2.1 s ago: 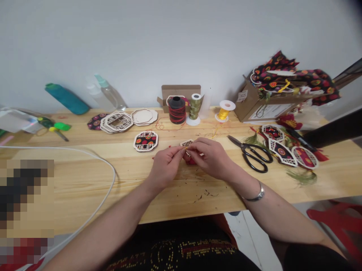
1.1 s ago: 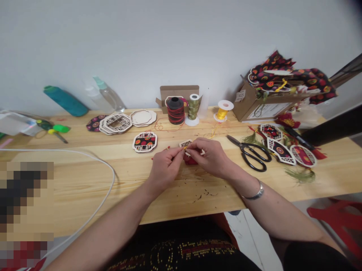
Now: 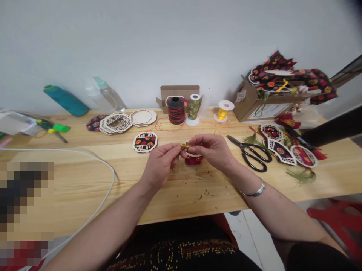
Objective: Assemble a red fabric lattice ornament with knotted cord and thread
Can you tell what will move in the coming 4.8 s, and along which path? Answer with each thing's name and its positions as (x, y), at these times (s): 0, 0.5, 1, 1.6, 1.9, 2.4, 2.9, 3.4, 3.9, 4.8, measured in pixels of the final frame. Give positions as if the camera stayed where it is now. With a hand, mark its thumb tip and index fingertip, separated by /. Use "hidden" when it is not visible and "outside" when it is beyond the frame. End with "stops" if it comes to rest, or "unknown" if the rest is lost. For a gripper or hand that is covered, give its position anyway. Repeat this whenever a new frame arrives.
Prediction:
right hand: (188, 150)/(188, 145) (189, 145)/(190, 145) (191, 147)/(185, 149) (191, 149)/(188, 151) (191, 149)/(188, 152) (191, 148)/(189, 151) (190, 150)/(191, 152) (190, 150)/(189, 151) (192, 148)/(184, 150) (188, 149)/(187, 148)

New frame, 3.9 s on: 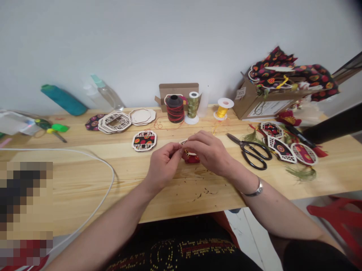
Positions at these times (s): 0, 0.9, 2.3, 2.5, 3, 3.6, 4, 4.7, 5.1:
left hand: (185, 149)/(188, 152) (181, 144)/(182, 147) (183, 148)/(185, 148) (184, 149)/(186, 149) (184, 147)/(186, 151) (182, 148)/(185, 153) (183, 147)/(185, 153) (180, 146)/(182, 152) (181, 147)/(182, 152)
right hand: (191, 146)/(183, 148) (187, 148)/(186, 147) (186, 149)/(185, 151) (186, 148)/(185, 151) (186, 151)/(185, 156) (186, 151)/(185, 157) (187, 149)/(184, 151) (189, 148)/(185, 152) (188, 141)/(189, 152)

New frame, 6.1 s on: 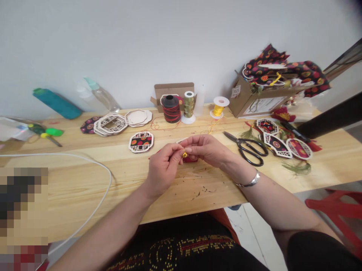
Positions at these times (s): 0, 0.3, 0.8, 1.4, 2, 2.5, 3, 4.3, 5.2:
yellow knotted cord: (185, 154) (185, 154) (185, 156) (184, 156) (184, 148) (186, 145) (186, 145) (186, 142) (185, 142)
left hand: (182, 151)/(184, 153) (182, 151)/(185, 153) (184, 150)/(185, 153) (184, 149)/(184, 150) (184, 147)/(186, 147) (184, 147)/(185, 152) (189, 148)/(186, 154) (186, 148)/(186, 152) (182, 148)/(185, 153)
right hand: (185, 151)/(181, 147) (183, 151)/(182, 152) (183, 154)/(187, 157) (183, 155)/(186, 157) (184, 147)/(189, 151) (185, 142)/(189, 146) (185, 141)/(188, 145) (190, 141)/(186, 144) (182, 145)/(181, 148)

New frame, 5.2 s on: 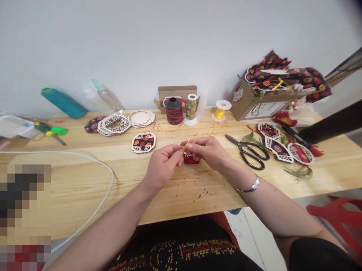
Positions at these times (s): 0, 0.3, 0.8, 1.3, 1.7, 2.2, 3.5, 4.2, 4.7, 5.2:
yellow knotted cord: (187, 144) (188, 144) (188, 144) (189, 145) (188, 145) (189, 145) (178, 148) (195, 150) (188, 144) (181, 146)
left hand: (185, 150)/(186, 155) (187, 150)/(188, 158) (186, 150)/(186, 159) (186, 151)/(183, 162) (184, 145)/(187, 153) (185, 148)/(187, 149) (180, 145)/(180, 146) (191, 157)/(192, 155) (183, 146)/(182, 145) (183, 148)/(182, 148)
right hand: (184, 146)/(183, 150) (184, 145)/(189, 151) (183, 145)/(190, 151) (183, 150)/(183, 149) (184, 147)/(185, 149) (184, 146)/(185, 148) (180, 154)/(178, 148) (184, 155)/(188, 156) (192, 136)/(194, 142) (178, 159)/(176, 157)

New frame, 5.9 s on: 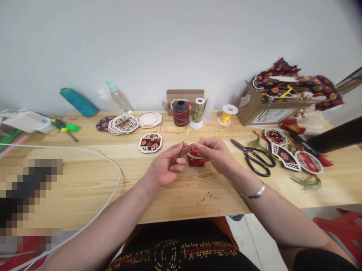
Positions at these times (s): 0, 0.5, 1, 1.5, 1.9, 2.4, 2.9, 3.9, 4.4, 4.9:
yellow knotted cord: (186, 141) (185, 148) (187, 149) (208, 164) (203, 160) (198, 149) stops
left hand: (183, 146)/(184, 146) (187, 149)/(185, 150) (187, 158)/(188, 158) (200, 166)/(206, 167) (197, 163)/(198, 156) (197, 160)/(198, 148) (189, 155)/(193, 153) (191, 151)/(192, 158) (189, 152)/(191, 158) (191, 150)/(193, 153)
right hand: (194, 145)/(193, 151) (190, 152)/(183, 154) (187, 163)/(183, 165) (195, 155)/(195, 159) (197, 152)/(196, 154) (199, 143)/(199, 145) (200, 143)/(200, 144) (203, 141)/(204, 145) (201, 160)/(201, 162) (195, 172)/(203, 178)

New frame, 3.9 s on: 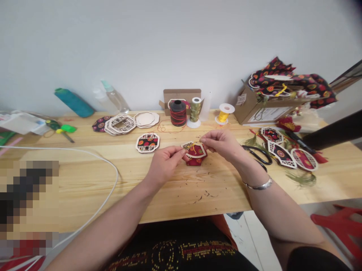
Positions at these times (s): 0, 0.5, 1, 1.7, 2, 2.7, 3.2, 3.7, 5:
yellow knotted cord: (193, 148) (193, 149) (192, 148) (187, 145) (187, 145) (188, 146) (186, 144) (187, 146) (187, 147)
right hand: (200, 140)/(201, 144) (197, 159)/(197, 161) (192, 171)/(200, 177) (190, 152)/(187, 154) (191, 150)/(188, 151) (192, 152)/(190, 157) (192, 147)/(190, 147) (191, 151)/(187, 152) (192, 152)/(189, 153)

